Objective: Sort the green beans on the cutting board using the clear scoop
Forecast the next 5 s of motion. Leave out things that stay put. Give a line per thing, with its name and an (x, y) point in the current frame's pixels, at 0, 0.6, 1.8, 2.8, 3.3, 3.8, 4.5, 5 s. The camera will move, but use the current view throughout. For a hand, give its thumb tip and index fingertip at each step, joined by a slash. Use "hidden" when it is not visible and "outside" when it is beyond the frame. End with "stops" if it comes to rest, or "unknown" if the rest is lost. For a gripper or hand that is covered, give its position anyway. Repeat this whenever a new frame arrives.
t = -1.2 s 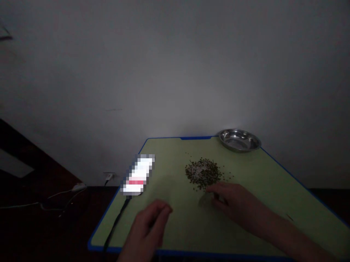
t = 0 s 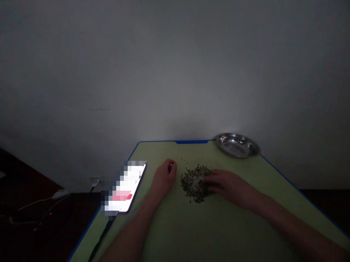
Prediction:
clear plastic scoop: (207, 188) (193, 196) (205, 176) (208, 176) (177, 190) (192, 184) (185, 174) (183, 152)
pile of green beans and rice: (196, 183) (197, 179) (199, 185) (200, 185) (206, 180) (201, 189) stops
left hand: (175, 164)/(176, 167) (174, 163)/(176, 167) (175, 163)/(175, 167) (175, 163)/(175, 166) (166, 159)/(168, 162) (166, 159)/(168, 162) (162, 159)/(165, 161) (162, 159)/(165, 161)
right hand: (211, 187)/(202, 185) (197, 193)/(192, 193) (204, 172)/(200, 170) (206, 172)/(201, 169) (176, 181)/(171, 178) (192, 174)/(188, 171) (186, 166)/(183, 162) (185, 149)/(184, 148)

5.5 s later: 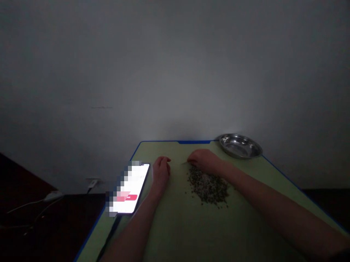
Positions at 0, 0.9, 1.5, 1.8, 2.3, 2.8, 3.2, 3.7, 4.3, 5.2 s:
clear plastic scoop: (189, 167) (182, 175) (186, 184) (191, 189) (215, 182) (203, 193) (222, 165) (241, 167) (232, 185) (212, 176)
pile of green beans and rice: (208, 186) (207, 189) (208, 191) (209, 183) (211, 185) (207, 179) (209, 182) (209, 182) (209, 182) (206, 183)
right hand: (192, 162)/(188, 163) (187, 169)/(181, 172) (193, 179)/(189, 186) (193, 185)/(193, 193) (218, 179)/(207, 179) (211, 192)/(203, 191) (225, 164)/(218, 159) (242, 165)/(238, 166) (234, 181)/(245, 190) (212, 169)/(219, 176)

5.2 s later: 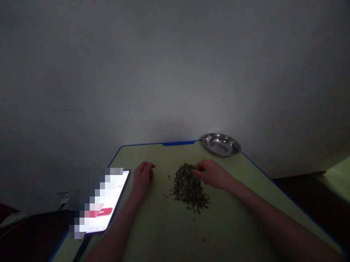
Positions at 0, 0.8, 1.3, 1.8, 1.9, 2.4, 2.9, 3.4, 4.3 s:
clear plastic scoop: (195, 178) (202, 168) (197, 178) (198, 173) (198, 172) (187, 179) (205, 175) (197, 175) (182, 163)
right hand: (195, 172)/(201, 178) (202, 164)/(210, 172) (195, 168)/(203, 177) (198, 166)/(206, 175) (199, 165)/(207, 174) (188, 172)/(197, 178) (203, 168)/(211, 176) (197, 168)/(204, 176) (179, 161)/(181, 158)

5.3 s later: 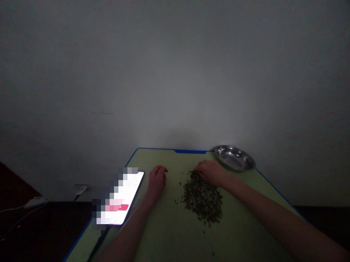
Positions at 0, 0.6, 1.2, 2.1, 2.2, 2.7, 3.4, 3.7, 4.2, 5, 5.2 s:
clear plastic scoop: (196, 175) (183, 178) (180, 194) (192, 169) (193, 172) (214, 217) (218, 221) (211, 219) (211, 181) (204, 187) (207, 188)
right hand: (200, 172)/(198, 175) (189, 175)/(182, 176) (185, 187)/(176, 193) (196, 164)/(190, 164) (198, 168)/(191, 168) (218, 216)/(208, 212) (222, 220)/(213, 216) (215, 218)/(207, 218) (213, 177)/(207, 171) (208, 180)/(206, 180) (209, 181)/(207, 181)

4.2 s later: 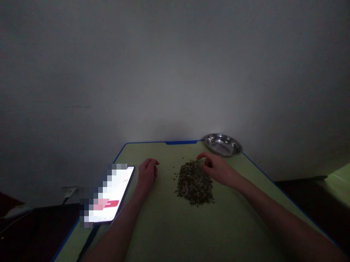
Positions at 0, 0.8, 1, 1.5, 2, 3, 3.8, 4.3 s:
clear plastic scoop: (201, 169) (195, 176) (198, 176) (194, 177) (198, 178) (197, 177) (200, 171) (198, 174)
right hand: (203, 165)/(197, 160) (199, 169)/(197, 168) (199, 169)/(197, 169) (199, 171)/(197, 171) (200, 171)/(198, 171) (201, 171)/(199, 171) (202, 165)/(202, 165) (201, 170)/(201, 169)

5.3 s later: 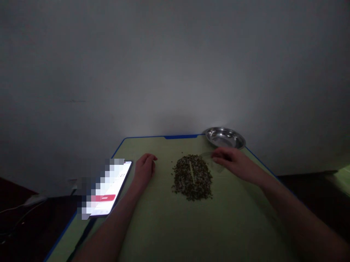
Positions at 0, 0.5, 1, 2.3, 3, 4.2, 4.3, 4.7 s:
clear plastic scoop: (212, 162) (224, 193) (204, 190) (226, 202) (221, 214) (214, 256) (215, 261) (218, 240)
left hand: (154, 156)/(156, 161) (155, 157)/(157, 161) (156, 157)/(158, 161) (156, 157)/(158, 161) (161, 159)/(163, 163) (161, 162)/(162, 167) stops
right hand: (213, 159)/(213, 160) (224, 188)/(224, 193) (205, 188)/(203, 190) (221, 199)/(223, 203) (217, 209)/(216, 210) (210, 249)/(211, 249) (210, 254)/(210, 253) (212, 232)/(212, 235)

